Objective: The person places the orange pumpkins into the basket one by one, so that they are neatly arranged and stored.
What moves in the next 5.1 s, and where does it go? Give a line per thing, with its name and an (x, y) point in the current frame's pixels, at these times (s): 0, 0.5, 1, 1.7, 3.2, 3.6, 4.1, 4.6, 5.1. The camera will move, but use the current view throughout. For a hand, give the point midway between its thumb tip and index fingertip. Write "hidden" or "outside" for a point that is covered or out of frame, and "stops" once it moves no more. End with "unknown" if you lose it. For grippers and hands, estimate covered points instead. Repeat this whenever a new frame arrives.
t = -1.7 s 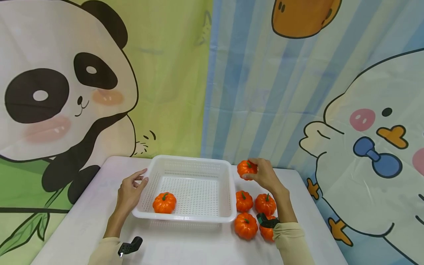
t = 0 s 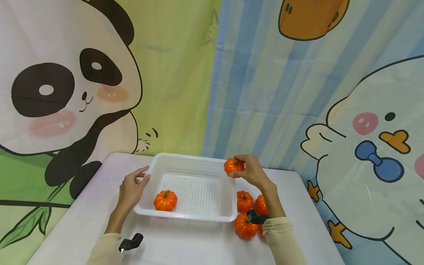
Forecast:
small orange pumpkin: (234, 167) (227, 166) (222, 166) (218, 166) (197, 171) (192, 172) (187, 175) (182, 177) (177, 179)
right hand: (230, 166) (223, 165) (217, 168) (214, 166) (193, 172) (188, 176) (182, 177) (177, 177) (173, 179)

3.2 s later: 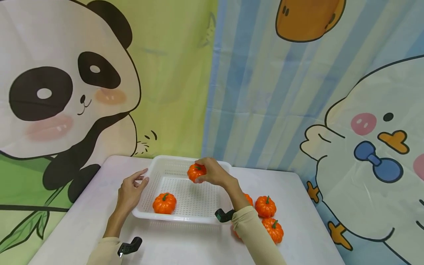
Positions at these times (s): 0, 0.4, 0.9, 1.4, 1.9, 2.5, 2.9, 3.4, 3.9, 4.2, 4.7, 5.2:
small orange pumpkin: (197, 173) (192, 174) (187, 178) (181, 179) (176, 181) (172, 184) stops
right hand: (192, 174) (188, 178) (182, 179) (177, 179) (172, 181) (167, 184) (167, 186) (167, 186) (169, 183) (175, 180) (187, 174) (209, 170)

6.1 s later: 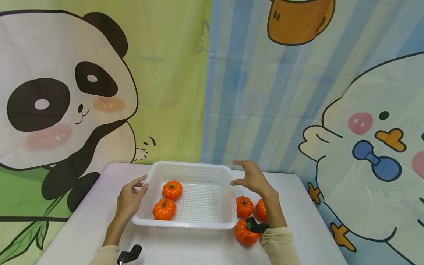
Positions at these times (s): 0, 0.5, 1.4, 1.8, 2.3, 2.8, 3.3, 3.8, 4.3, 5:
right hand: (230, 174) (244, 181) (256, 192) (259, 198) (261, 203) stops

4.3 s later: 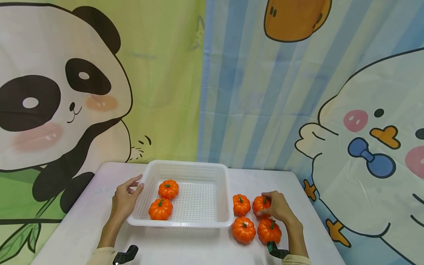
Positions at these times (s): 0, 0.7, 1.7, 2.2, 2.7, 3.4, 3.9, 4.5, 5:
small orange pumpkin: (262, 206) (262, 205) (261, 201) (260, 199) (259, 197) (258, 195) (257, 191) (254, 187) (251, 185)
right hand: (258, 205) (258, 204) (255, 201) (255, 199) (254, 198) (253, 194) (252, 191) (249, 186) (246, 184)

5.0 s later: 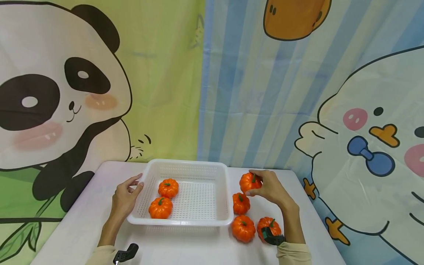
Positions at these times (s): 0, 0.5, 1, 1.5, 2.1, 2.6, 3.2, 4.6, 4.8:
small orange pumpkin: (250, 183) (247, 181) (242, 180) (236, 180) (224, 182) (213, 186) (202, 192) (186, 203) (184, 204)
right hand: (246, 183) (241, 181) (236, 181) (229, 180) (218, 182) (206, 188) (195, 194) (180, 205) (179, 207)

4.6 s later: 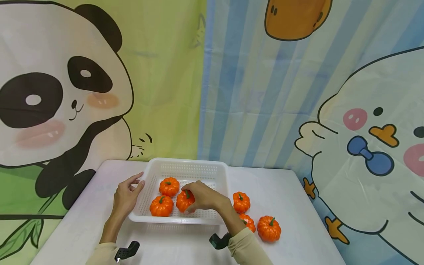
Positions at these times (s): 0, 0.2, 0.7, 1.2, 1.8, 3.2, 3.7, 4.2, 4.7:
right hand: (181, 203) (179, 206) (179, 208) (177, 210) (177, 210) (187, 200) (199, 191) (212, 184) (227, 180)

